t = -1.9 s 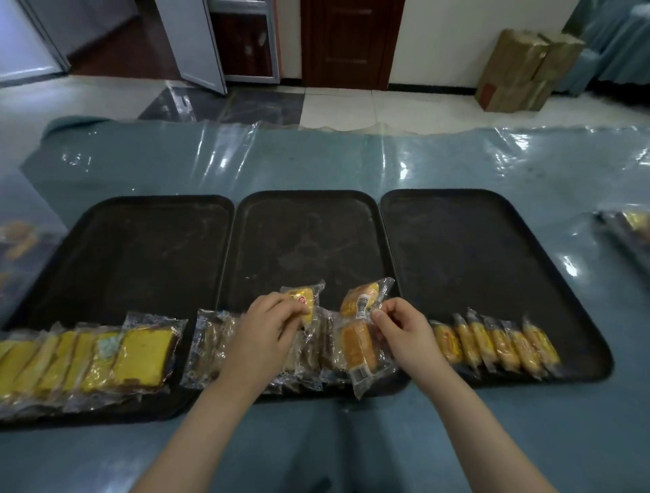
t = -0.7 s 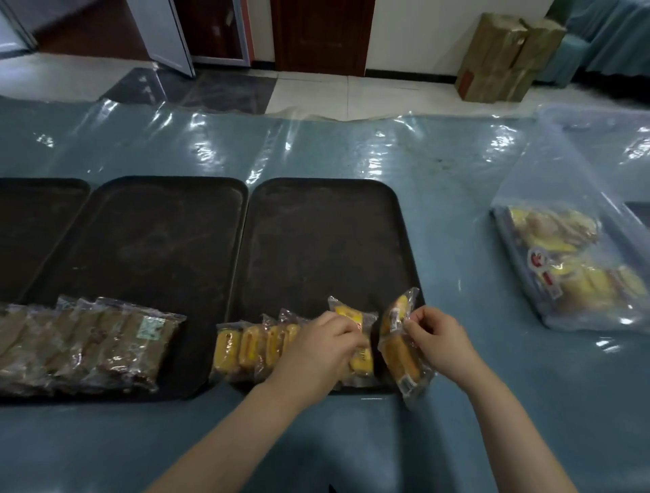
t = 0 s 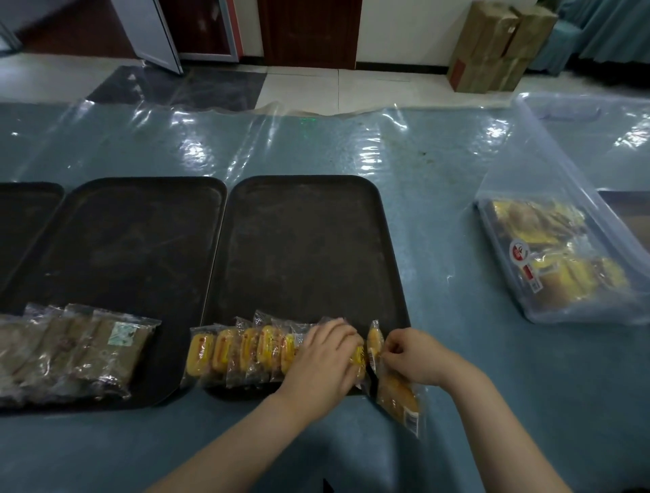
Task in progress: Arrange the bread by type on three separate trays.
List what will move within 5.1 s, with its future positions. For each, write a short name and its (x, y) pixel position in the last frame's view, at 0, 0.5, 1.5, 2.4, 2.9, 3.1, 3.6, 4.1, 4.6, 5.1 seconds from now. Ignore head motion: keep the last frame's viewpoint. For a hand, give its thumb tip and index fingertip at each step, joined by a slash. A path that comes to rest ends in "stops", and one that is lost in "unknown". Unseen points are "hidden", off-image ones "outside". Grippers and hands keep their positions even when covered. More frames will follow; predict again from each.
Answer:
small wrapped golden bun: (398, 398) (399, 382) (399, 349) (385, 350) (393, 351) (393, 351) (393, 351) hidden hidden hidden
left hand: (357, 367)/(362, 343) (355, 390)/(353, 344) (370, 383)/(373, 342) (353, 369)/(345, 319) (277, 348)/(271, 308) (193, 359)/(210, 311) outside outside outside outside
right hand: (385, 352)/(388, 359) (376, 378)/(377, 382) (402, 317)/(403, 320) (389, 338)/(384, 336) (308, 331)/(317, 303) (248, 324)/(258, 297) outside/(36, 322) outside outside outside

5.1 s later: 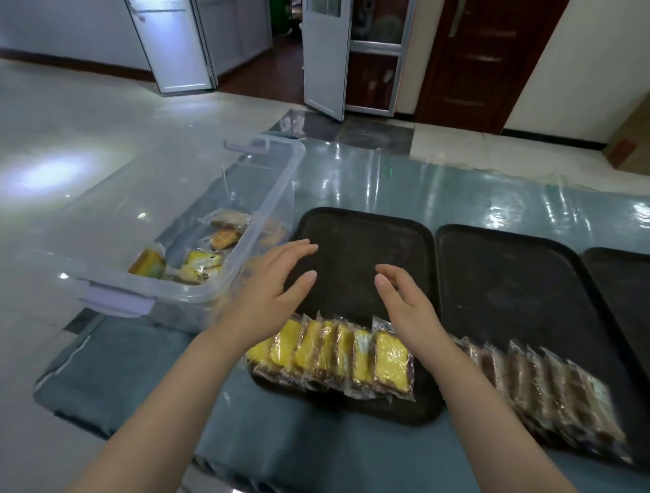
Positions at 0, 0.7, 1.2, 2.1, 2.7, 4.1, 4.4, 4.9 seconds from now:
wrapped yellow cake slice: (147, 265) (147, 265) (147, 265) (147, 265) (145, 271) (140, 213) (137, 199) (140, 172)
wrapped yellow cake slice: (200, 266) (200, 266) (200, 266) (200, 266) (200, 266) (185, 211) (185, 188) (204, 154)
wrapped yellow cake slice with label: hidden hidden (220, 290) (220, 290) (222, 292) (197, 231) (190, 215) (200, 190)
left hand: (311, 271)/(317, 245) (245, 222)/(255, 202) (185, 202)/(197, 188) (173, 243)/(178, 232) (157, 250)/(176, 246) (163, 200)/(184, 192) (160, 181)/(184, 170) (172, 156)/(184, 140)
right hand: (380, 276)/(377, 261) (310, 234)/(310, 222) (225, 199)/(239, 185) (212, 265)/(223, 242) (204, 274)/(218, 247) (197, 207)/(208, 208) (196, 178)/(204, 174) (228, 150)/(230, 150)

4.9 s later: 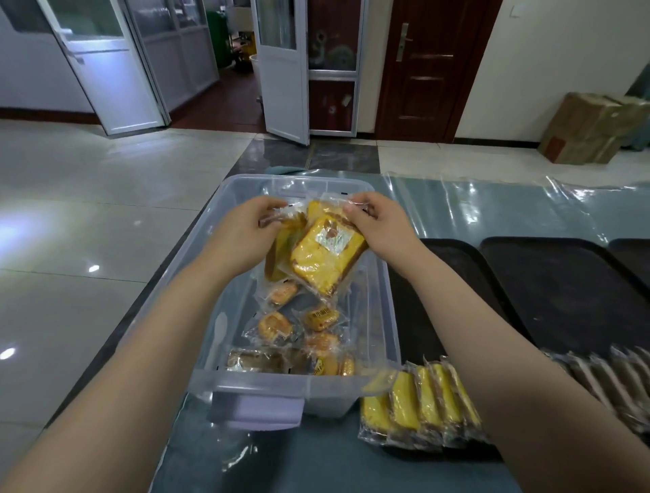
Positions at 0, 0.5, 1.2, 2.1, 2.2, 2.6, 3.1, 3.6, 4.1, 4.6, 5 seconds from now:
wrapped yellow cake slice: (281, 247) (459, 222) outside outside outside outside outside outside outside outside hidden
wrapped yellow cake slice: (318, 211) (437, 197) (568, 311) (604, 368) (604, 372) (605, 373) (585, 392) (579, 387) (570, 393) (577, 391) (577, 391)
wrapped yellow cake slice with label: (326, 253) (451, 246) (580, 353) (628, 431) (632, 437) (636, 448) (628, 463) (642, 473) outside outside (545, 392)
left hand: (278, 218)/(285, 198) (397, 198)/(397, 183) (533, 300)/(547, 292) (534, 402)/(556, 401) (531, 413)/(550, 415) (531, 429)/(548, 438) (536, 381)/(546, 385) (536, 373)/(532, 356) (564, 412)/(535, 365) (560, 393)/(556, 379) (509, 379)/(506, 360)
right hand: (345, 204)/(343, 203) (471, 197)/(463, 197) (585, 306)/(570, 305) (623, 383)/(617, 371) (621, 388)/(621, 377) (623, 395)/(622, 390) (616, 418)/(591, 399) (628, 424)/(603, 404) outside (632, 374)/(631, 368) (563, 379)/(551, 368)

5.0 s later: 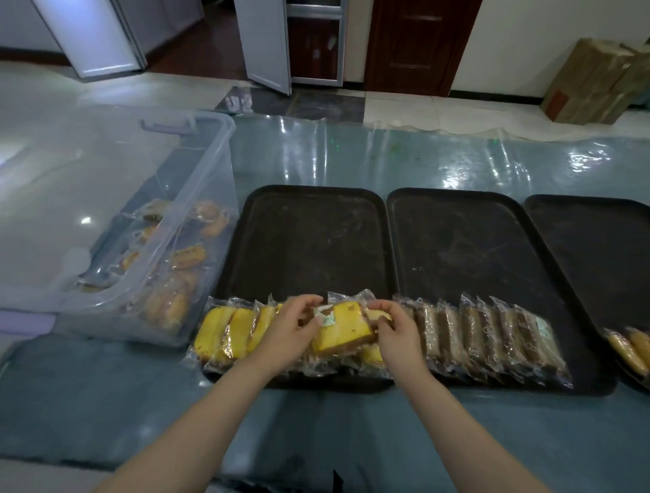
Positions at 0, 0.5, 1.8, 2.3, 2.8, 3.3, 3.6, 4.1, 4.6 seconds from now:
wrapped golden bun with barcode: (133, 263) (133, 263) (133, 263) (133, 263) (133, 263) (132, 261) (129, 258) (126, 245) (114, 243)
wrapped bun with yellow label: (187, 256) (187, 256) (187, 256) (187, 256) (179, 257) (172, 258) (165, 255) (161, 239) (160, 218)
left hand: (322, 316)/(325, 298) (316, 338)/(323, 312) (139, 178)/(148, 154) (121, 226)/(129, 219) (120, 244)/(128, 237) (121, 245)/(131, 240) (123, 237)/(128, 238) (123, 222)/(124, 222) (125, 209)/(126, 211)
right hand: (382, 319)/(367, 307) (357, 340)/(363, 324) (169, 171)/(169, 148) (164, 215)/(183, 209) unknown

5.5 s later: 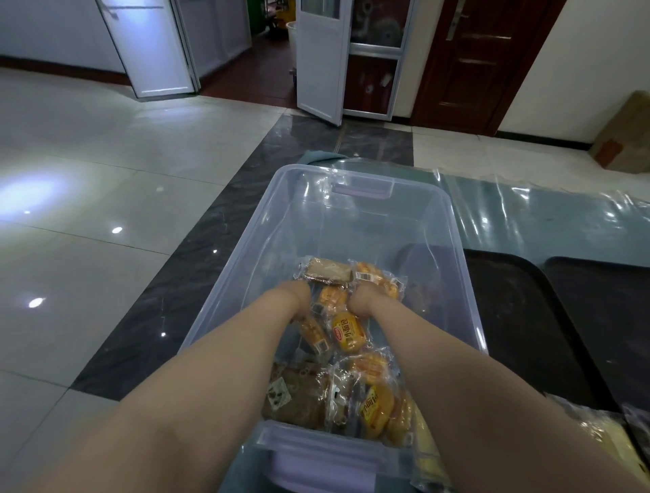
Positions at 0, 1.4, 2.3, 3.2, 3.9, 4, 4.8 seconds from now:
wrapped golden bun with barcode: (313, 333) (327, 288) (621, 295) outside outside outside outside
wrapped bun with yellow label: (347, 330) (366, 285) (631, 355) outside outside outside outside
wrapped golden bun with barcode: (333, 298) hidden hidden outside outside outside outside
left hand: (294, 313)/(298, 310) (324, 260)/(325, 265) (565, 274)/(580, 281) outside outside outside outside
right hand: (355, 302)/(354, 307) (373, 255)/(390, 269) outside outside outside outside outside

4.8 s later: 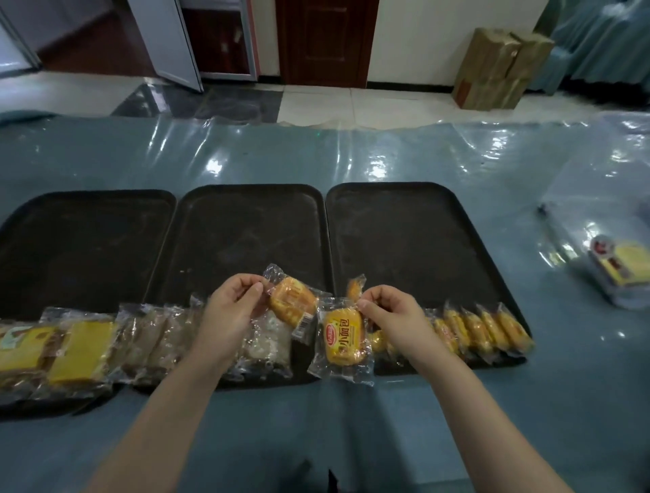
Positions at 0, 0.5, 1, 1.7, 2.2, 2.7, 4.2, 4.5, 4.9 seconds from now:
wrapped golden bun with barcode: (292, 302) (371, 325) (376, 328) (382, 322) hidden hidden hidden hidden hidden
wrapped bun with yellow label: (343, 336) (441, 335) (464, 343) (446, 355) (440, 354) (448, 327) (452, 313) (454, 325) (454, 325)
wrapped golden bun with barcode: (354, 290) (468, 292) (492, 299) (469, 308) (449, 305) (411, 327) (420, 321) (407, 324) (407, 324)
left hand: (258, 287)/(270, 288) (347, 293)/(359, 293) (365, 293)/(364, 289) (392, 310)/(374, 283) (434, 313)/(434, 283) (402, 306)/(399, 293) (426, 326)/(400, 291) (395, 319)/(377, 284) (282, 321)/(276, 289)
right hand: (360, 302)/(358, 307) (471, 302)/(469, 309) (494, 308)/(494, 318) (471, 317)/(469, 325) (467, 317)/(459, 324) (477, 296)/(469, 297) (430, 342)/(426, 306) (412, 327)/(410, 292) (315, 320)/(321, 288)

